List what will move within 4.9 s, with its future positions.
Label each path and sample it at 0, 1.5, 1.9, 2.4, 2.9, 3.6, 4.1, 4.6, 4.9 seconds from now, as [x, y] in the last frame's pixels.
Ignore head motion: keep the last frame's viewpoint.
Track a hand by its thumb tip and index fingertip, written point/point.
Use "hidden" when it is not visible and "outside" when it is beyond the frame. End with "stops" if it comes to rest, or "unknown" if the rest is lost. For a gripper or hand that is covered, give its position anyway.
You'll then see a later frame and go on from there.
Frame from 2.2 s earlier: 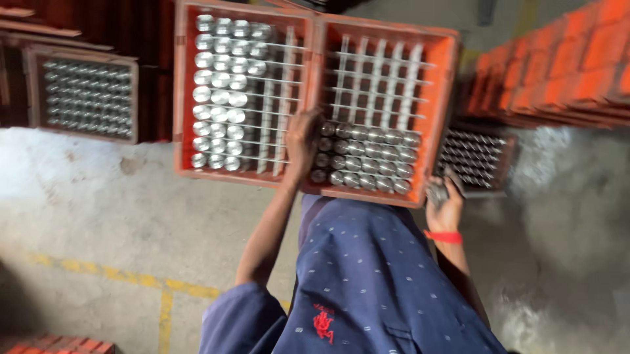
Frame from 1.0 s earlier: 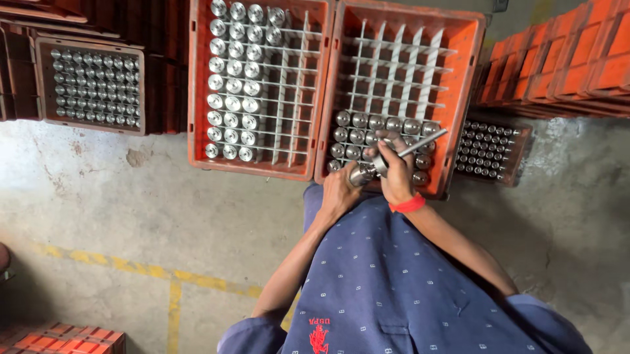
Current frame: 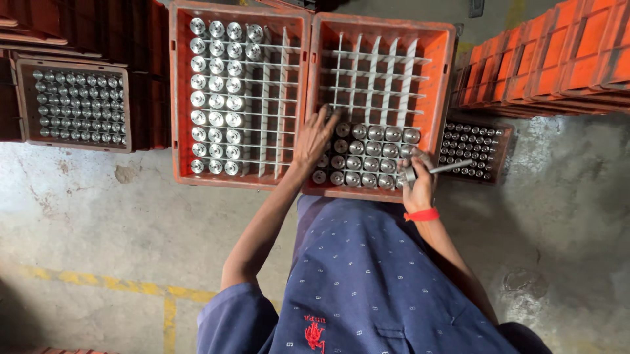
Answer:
metal gauge tool with long rod handle: [412, 175] [365, 176] [385, 167] [430, 176] [421, 198] [383, 171] [384, 162] [418, 151] [411, 164]
shiny steel cylinder: [253, 51] [352, 186] [364, 184] [342, 111] stops
shiny steel cylinder: [254, 32] [254, 32] [254, 32] [254, 32] [263, 32] [343, 163] [367, 179] [354, 105] [356, 111]
left hand: [318, 129]/[333, 109] [355, 192]/[353, 170] [374, 194]/[363, 176] [333, 124]/[343, 110] [266, 37]/[255, 8] [349, 171]/[344, 150] [381, 190]/[374, 170] [350, 104]/[373, 84] [349, 123]/[353, 104]
right hand: [414, 159]/[414, 152] [361, 158]/[358, 153] [384, 150]/[382, 143] [435, 158]/[435, 152] [429, 183]/[430, 176] [382, 152]/[380, 145] [378, 149]/[376, 143] [419, 130]/[419, 121] [412, 145]/[409, 138]

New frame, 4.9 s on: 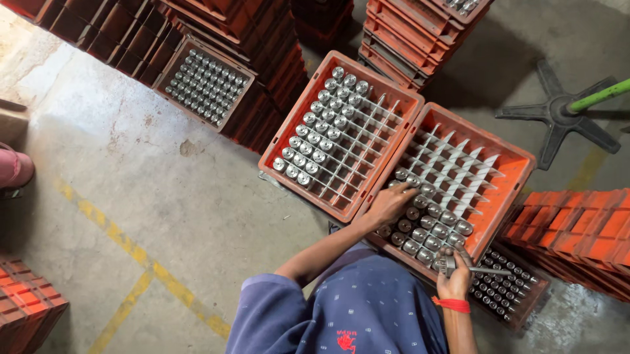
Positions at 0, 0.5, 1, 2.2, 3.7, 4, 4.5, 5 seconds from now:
metal gauge tool with long rod handle: [448, 265] [437, 246] [428, 249] [421, 262] [448, 283] [434, 267] [422, 251] [434, 266]
shiny steel cylinder: [303, 178] [303, 178] [310, 184] [396, 244] [445, 202] stops
shiny steel cylinder: [311, 167] [311, 167] [311, 167] [311, 167] [311, 167] [312, 173] [395, 228] [429, 264]
left hand: [412, 201]/[423, 187] [360, 196]/[356, 187] [315, 196]/[309, 175] [387, 254]/[390, 236] [310, 182]/[305, 166] [310, 185]/[302, 167] [392, 240]/[396, 225] [419, 284]/[418, 270]
right hand: [456, 249]/[456, 241] [443, 229]/[445, 222] [433, 233]/[433, 227] [425, 247]/[425, 240] [457, 270]/[459, 265] [440, 255]/[440, 249] [427, 234]/[428, 229] [438, 248]/[438, 241]

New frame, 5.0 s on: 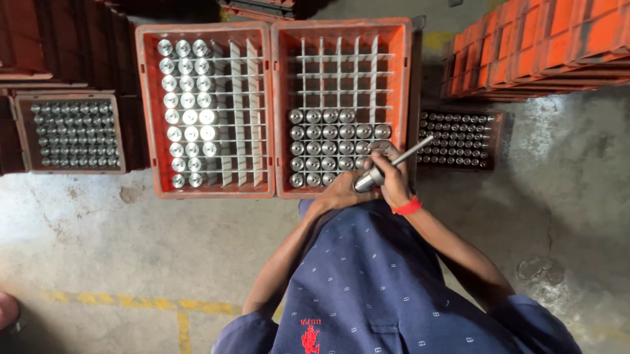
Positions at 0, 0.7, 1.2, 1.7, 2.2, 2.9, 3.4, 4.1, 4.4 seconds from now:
metal gauge tool with long rod handle: [380, 173] [413, 169] [388, 168] [362, 169] [372, 176] [418, 164] [401, 171] [356, 170] [354, 174]
shiny steel cylinder: [364, 182] [364, 112] stops
shiny steel cylinder: [210, 148] [210, 148] [214, 147] [298, 168] [359, 186] [384, 111] stops
shiny steel cylinder: [208, 133] [208, 133] [208, 133] [208, 133] [208, 133] [208, 133] [215, 129] [291, 167] [337, 185]
left hand: [376, 197]/[371, 183] [320, 144]/[322, 128] [233, 150]/[216, 138] [320, 168]/[313, 160] [369, 196]/[362, 182] [356, 132]/[359, 117] [237, 134]/[213, 114] [316, 165]/[308, 158] [351, 193]/[347, 178]
right hand: [375, 155]/[372, 148] [417, 154]/[416, 146] [389, 153]/[386, 147] [359, 152]/[356, 146] [363, 159]/[359, 155] [421, 151]/[421, 143] [401, 155]/[399, 149] [351, 152]/[348, 146] [348, 154]/[345, 150]

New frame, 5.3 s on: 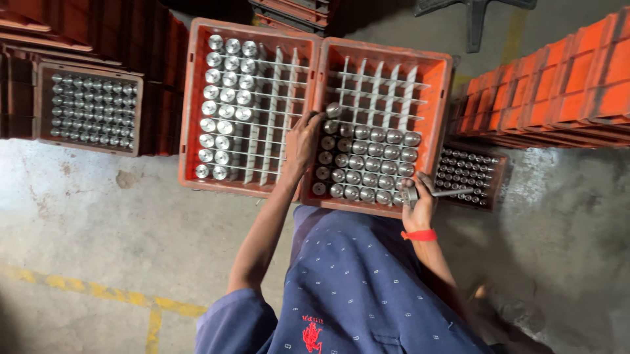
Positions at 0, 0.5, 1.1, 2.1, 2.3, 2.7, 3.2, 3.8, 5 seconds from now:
metal gauge tool with long rod handle: [413, 195] [394, 190] [377, 186] [403, 194] [408, 202] [400, 199] [385, 175] [389, 153] [410, 196]
shiny steel cylinder: [243, 113] [243, 113] [344, 189] [350, 112] [346, 108] stops
shiny steel cylinder: [244, 97] [244, 97] [244, 97] [244, 97] [244, 97] [249, 98] [308, 159] hidden [364, 109]
left hand: [315, 128]/[322, 113] [262, 115]/[243, 99] [345, 193]/[343, 179] [337, 121]/[353, 104] [311, 117]/[318, 103] [264, 101]/[247, 86] [326, 151]/[321, 150] [375, 170]/[358, 159] [320, 107]/[324, 94]
right hand: [417, 179]/[418, 173] [397, 177]/[397, 171] [377, 168]/[375, 160] [407, 179]/[408, 174] [411, 185]/[412, 179] [403, 183]/[403, 177] [380, 150]/[378, 141] [367, 124]/[364, 119] [428, 177]/[419, 174]

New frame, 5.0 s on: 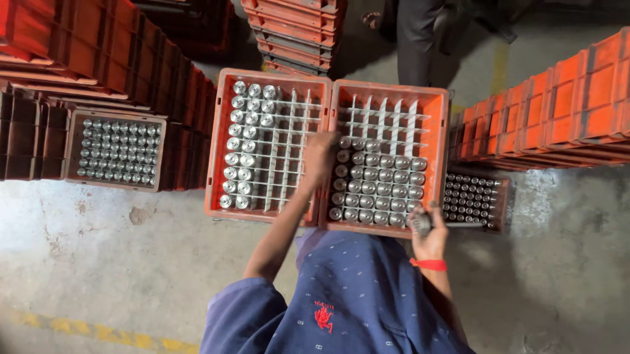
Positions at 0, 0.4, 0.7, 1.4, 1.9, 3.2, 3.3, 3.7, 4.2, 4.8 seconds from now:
metal gauge tool with long rod handle: [423, 223] [410, 221] [406, 224] [386, 199] [394, 210] [382, 219] [385, 223] [375, 211] [361, 205] [422, 206]
shiny steel cylinder: [266, 120] [268, 120] [267, 119] [366, 209] [383, 218] [392, 149] stops
shiny steel cylinder: [268, 106] [268, 106] [268, 106] [268, 106] [268, 106] [276, 107] [275, 108] [321, 182] [350, 214] hidden
left hand: [333, 143]/[337, 132] [281, 116]/[262, 102] [278, 120]/[262, 105] [369, 217]/[365, 202] [390, 231]/[385, 215] [286, 111]/[273, 90] [283, 116]/[269, 95] [338, 185]/[328, 187] [357, 222]/[351, 200] [383, 169]/[375, 146]
right hand: [438, 205]/[430, 202] [422, 204]/[410, 209] [416, 205]/[404, 205] [387, 182]/[384, 176] [393, 190]/[390, 187] [387, 201]/[378, 205] [389, 201]/[380, 204] [374, 193]/[368, 190] [357, 189]/[356, 183] [423, 187]/[422, 181]

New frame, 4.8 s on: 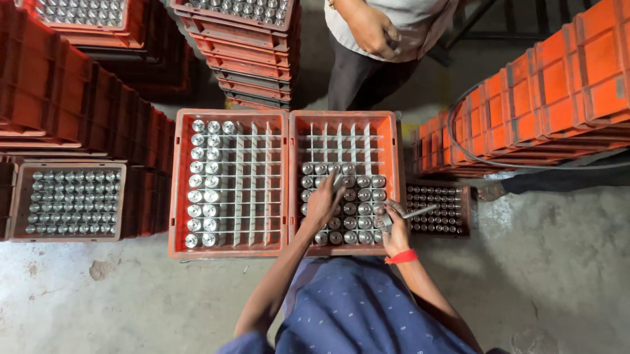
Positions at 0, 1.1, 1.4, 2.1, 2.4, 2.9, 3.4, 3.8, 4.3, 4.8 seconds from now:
metal gauge tool with long rod handle: [387, 220] [367, 244] [370, 248] [326, 224] [339, 234] [399, 226] [392, 239] [355, 232] [358, 243] [350, 235]
shiny steel cylinder: [227, 127] [228, 127] [214, 134] [316, 236] [331, 241] [369, 176] [375, 171] stops
shiny steel cylinder: [210, 224] [210, 224] [210, 224] [210, 224] [210, 224] [210, 224] [210, 224] [203, 229] [221, 224] [341, 242]
left hand: [346, 188]/[335, 168] [239, 132]/[224, 113] [236, 132]/[218, 126] [324, 244]/[317, 231] [340, 254]/[334, 238] [363, 184]/[368, 161] [302, 205]/[300, 194] [210, 231]/[200, 218] [233, 223]/[230, 216] [347, 253]/[340, 239]
right hand: [385, 202]/[383, 196] [372, 226]/[363, 229] [371, 228]/[362, 228] [322, 209]/[321, 203] [331, 219]/[328, 214] [401, 208]/[400, 202] [400, 219]/[394, 219] [359, 216]/[352, 223] [356, 226]/[350, 227] [346, 219]/[345, 214]

